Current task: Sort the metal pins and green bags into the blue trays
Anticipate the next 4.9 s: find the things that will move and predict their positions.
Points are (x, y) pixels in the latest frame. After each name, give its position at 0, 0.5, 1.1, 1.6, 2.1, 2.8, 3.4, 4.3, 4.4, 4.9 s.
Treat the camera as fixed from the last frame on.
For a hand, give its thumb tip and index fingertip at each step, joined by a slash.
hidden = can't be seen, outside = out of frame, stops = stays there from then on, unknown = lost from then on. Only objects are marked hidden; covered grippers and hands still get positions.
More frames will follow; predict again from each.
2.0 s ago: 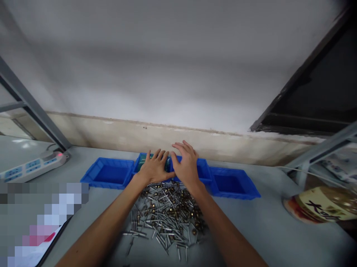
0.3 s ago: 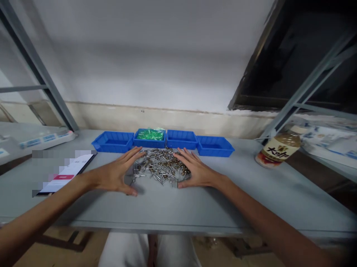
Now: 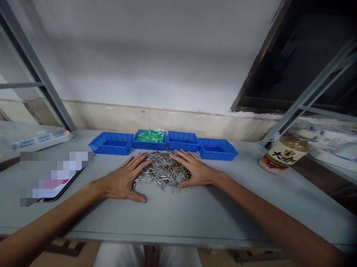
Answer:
pile of metal pins and screws: (162, 170) (165, 173) (165, 168) (164, 163) (165, 162) (165, 164) (165, 166) (163, 164) stops
left hand: (142, 202)/(152, 160) (162, 196)/(167, 156) (166, 180)/(168, 162) (164, 169)/(165, 164) (163, 162)/(164, 159) (162, 158)/(161, 156) (162, 158)/(161, 156) (160, 173)/(162, 160) (160, 170)/(161, 161) (161, 164)/(160, 162)
right hand: (180, 190)/(171, 158) (171, 190)/(163, 156) (165, 176)/(163, 161) (163, 167)/(167, 165) (166, 160)/(169, 164) (168, 156)/(171, 161) (169, 156)/(168, 159) (166, 173)/(163, 159) (166, 170)/(163, 160) (169, 161)/(167, 159)

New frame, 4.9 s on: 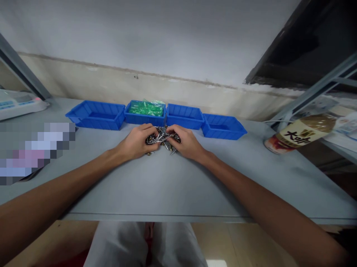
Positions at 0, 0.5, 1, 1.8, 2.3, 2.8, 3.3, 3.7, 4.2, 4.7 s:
long silver metal pin: hidden hidden (146, 177) (146, 177) (146, 177) (146, 177) (149, 176) (140, 164) (145, 164) (145, 164)
left hand: (159, 142)/(158, 139) (156, 137)/(155, 132) (160, 147)/(161, 137) (158, 136)/(158, 134) (158, 136)/(160, 131) (158, 136)/(159, 131) (150, 183)/(169, 143) (159, 155)/(161, 134) (159, 142)/(159, 142) (159, 140)/(158, 143)
right hand: (168, 138)/(166, 135) (171, 135)/(169, 132) (164, 153)/(161, 135) (170, 135)/(167, 135) (173, 132)/(169, 130) (173, 132)/(170, 130) (177, 129)/(175, 125) (174, 132)/(175, 124) (169, 138)/(170, 128) (168, 138)/(170, 129)

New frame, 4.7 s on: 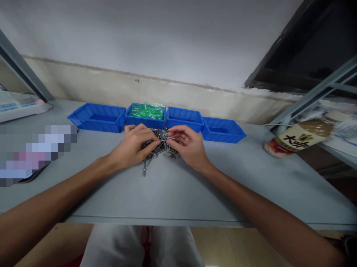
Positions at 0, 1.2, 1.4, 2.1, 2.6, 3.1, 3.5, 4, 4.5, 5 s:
silver metal pin: (169, 139) (163, 140) (162, 139) (163, 136) (173, 130) (193, 108) hidden hidden hidden hidden
silver metal pin: hidden hidden hidden hidden hidden hidden hidden (172, 140) (171, 135) (162, 135)
left hand: (160, 143)/(158, 146) (156, 139)/(156, 141) (156, 138)/(155, 139) (156, 136)/(153, 139) (156, 138)/(155, 137) (154, 139)/(153, 139) (151, 139)/(151, 142) (150, 139)/(151, 142) (152, 139)/(153, 140) (153, 137)/(153, 139)
right hand: (168, 141)/(170, 132) (167, 144)/(168, 134) (167, 144)/(168, 134) (171, 139)/(169, 135) (178, 131)/(178, 130) (193, 110)/(192, 107) (178, 136)/(175, 137) (176, 141)/(175, 144) (177, 134)/(176, 137) (169, 136)/(168, 138)

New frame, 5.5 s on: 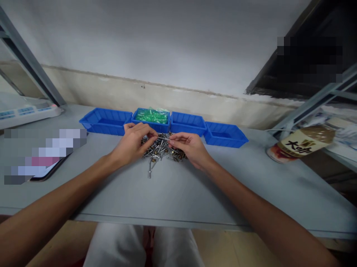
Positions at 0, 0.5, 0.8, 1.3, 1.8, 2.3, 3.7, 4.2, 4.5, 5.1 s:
silver metal pin: (163, 138) (180, 121) hidden hidden hidden hidden hidden hidden hidden hidden
small brass screw: hidden hidden hidden (183, 141) (171, 139) (165, 142) hidden hidden hidden hidden
left hand: (155, 136)/(155, 138) (156, 138)/(156, 134) (155, 141)/(155, 140) (155, 142)/(155, 142) (162, 145)/(163, 140) (164, 145)/(164, 140) (125, 112)/(121, 105) (152, 138)/(153, 136) (160, 147)/(162, 142) (163, 153)/(165, 154)
right hand: (170, 142)/(170, 139) (186, 123)/(187, 121) (189, 125)/(189, 123) (187, 143)/(181, 144) (173, 140)/(173, 138) (168, 144)/(170, 140) (200, 145)/(193, 143) (200, 145)/(195, 146) (180, 150)/(177, 152) (172, 154)/(169, 156)

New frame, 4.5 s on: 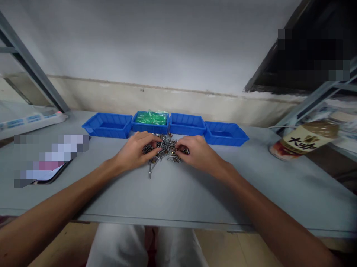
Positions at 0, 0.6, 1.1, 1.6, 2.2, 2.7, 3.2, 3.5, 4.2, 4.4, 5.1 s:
small brass screw: hidden (166, 154) (159, 144) (155, 141) hidden hidden hidden hidden hidden hidden hidden
small brass screw: hidden hidden hidden hidden hidden hidden (193, 147) (172, 143) (165, 149) (165, 149) (172, 148)
left hand: (160, 149)/(161, 144) (162, 155)/(164, 156) (157, 145)/(158, 146) (155, 141)/(153, 142) (120, 116)/(120, 113) (142, 134)/(145, 134) (146, 136)/(149, 137) (164, 152)/(166, 146) (162, 149)/(165, 149) stops
right hand: (179, 152)/(176, 153) (171, 156)/(168, 158) (178, 148)/(173, 150) (187, 143)/(184, 144) (199, 153)/(192, 152) (198, 155)/(194, 157) (194, 149)/(193, 150) (173, 143)/(174, 143) (167, 150)/(168, 151) (167, 151)/(168, 149) (173, 144)/(174, 153)

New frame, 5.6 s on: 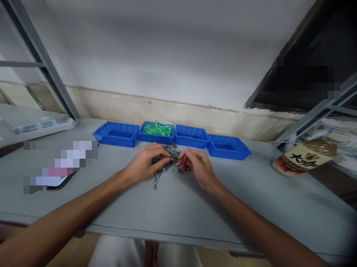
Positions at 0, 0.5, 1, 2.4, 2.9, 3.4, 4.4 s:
small brass screw: (180, 159) (172, 160) (145, 131) hidden hidden hidden hidden
silver metal pin: hidden hidden hidden hidden hidden (182, 167) (178, 159)
left hand: (169, 159)/(170, 159) (170, 160)/(170, 159) (142, 132)/(143, 132) (180, 153)/(181, 155) (170, 154)/(170, 154) (172, 163)/(172, 161) (179, 162)/(175, 160)
right hand: (183, 150)/(179, 160) (173, 162)/(175, 160) (190, 149)/(191, 149) (184, 152)/(185, 156) (187, 154)/(186, 156) (186, 169)/(182, 170) (179, 160)/(178, 156)

